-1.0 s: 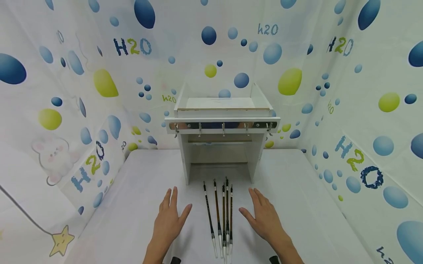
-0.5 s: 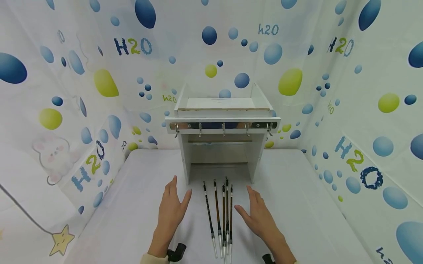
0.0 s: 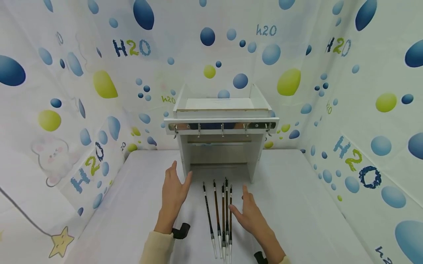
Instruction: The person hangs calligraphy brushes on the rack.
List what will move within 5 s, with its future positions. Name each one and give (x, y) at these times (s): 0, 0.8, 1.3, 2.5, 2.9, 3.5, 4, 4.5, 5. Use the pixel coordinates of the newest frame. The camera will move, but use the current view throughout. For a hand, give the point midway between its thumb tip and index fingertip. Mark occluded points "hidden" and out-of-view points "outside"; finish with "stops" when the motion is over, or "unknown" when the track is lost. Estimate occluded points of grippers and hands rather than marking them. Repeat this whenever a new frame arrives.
brown calligraphy brush: (231, 219) (231, 219) (231, 219) (230, 218) (232, 216) (236, 205) (241, 194) (247, 184) (257, 176)
left hand: (178, 168) (176, 147) stops
right hand: (232, 195) (228, 204) (227, 209) (226, 213) (227, 211) (231, 199) (236, 190) (243, 182) (254, 175)

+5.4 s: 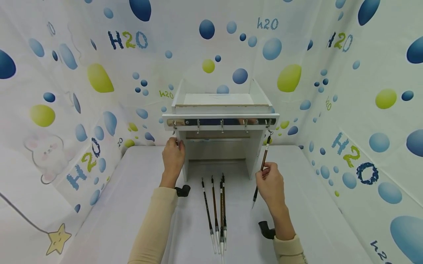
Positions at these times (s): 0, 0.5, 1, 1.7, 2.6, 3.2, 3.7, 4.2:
brown calligraphy brush: (262, 172) (262, 169) (264, 170) (264, 169) (263, 167) (263, 162) (261, 158) (261, 155)
right hand: (258, 169) (258, 166) (260, 167) (259, 167) (258, 166) (256, 164) (254, 161) (253, 159)

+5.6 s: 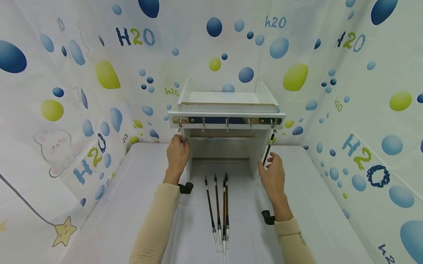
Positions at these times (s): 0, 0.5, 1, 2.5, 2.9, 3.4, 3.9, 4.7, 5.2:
brown calligraphy brush: (227, 205) (227, 205) (227, 205) (227, 205) (226, 205) (226, 205) (228, 202) (233, 187) (235, 178)
right hand: (260, 158) (248, 168) (234, 183) (223, 200) (221, 203) (220, 205) (222, 200) (227, 186) (229, 180)

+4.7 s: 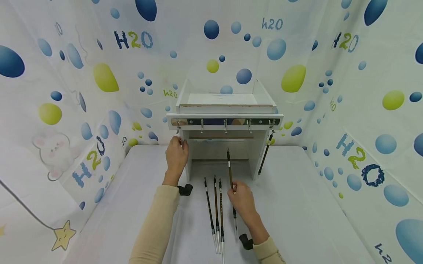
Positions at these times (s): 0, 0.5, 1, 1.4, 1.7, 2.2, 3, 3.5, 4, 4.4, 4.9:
brown calligraphy brush: (232, 188) (233, 179) (238, 173) (244, 172) (246, 172) (246, 171) (246, 167) (245, 162) stops
right hand: (226, 187) (228, 180) (233, 176) (238, 175) (240, 175) (241, 174) (240, 172) (239, 168) stops

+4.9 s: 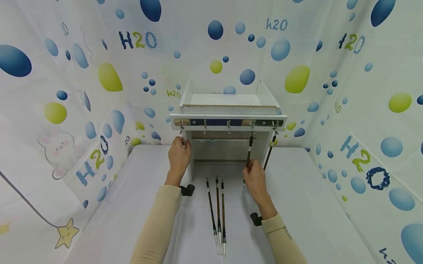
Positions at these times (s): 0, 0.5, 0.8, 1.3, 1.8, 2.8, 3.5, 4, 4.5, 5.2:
long inscribed calligraphy brush: (223, 217) (223, 217) (223, 217) (223, 217) (223, 217) (223, 217) (223, 216) (224, 215) (225, 210) (227, 197)
right hand: (242, 166) (242, 167) (237, 174) (226, 190) (223, 197) (218, 205) (217, 205) (218, 205) (219, 200) (221, 190)

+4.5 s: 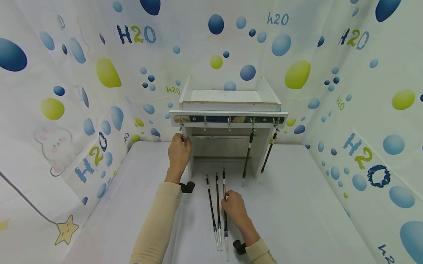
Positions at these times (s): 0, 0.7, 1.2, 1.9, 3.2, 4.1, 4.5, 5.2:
long inscribed calligraphy brush: (225, 208) (227, 195) (227, 186) (228, 173) (229, 169) stops
right hand: (219, 197) (221, 187) (222, 180) (222, 170) (224, 165) stops

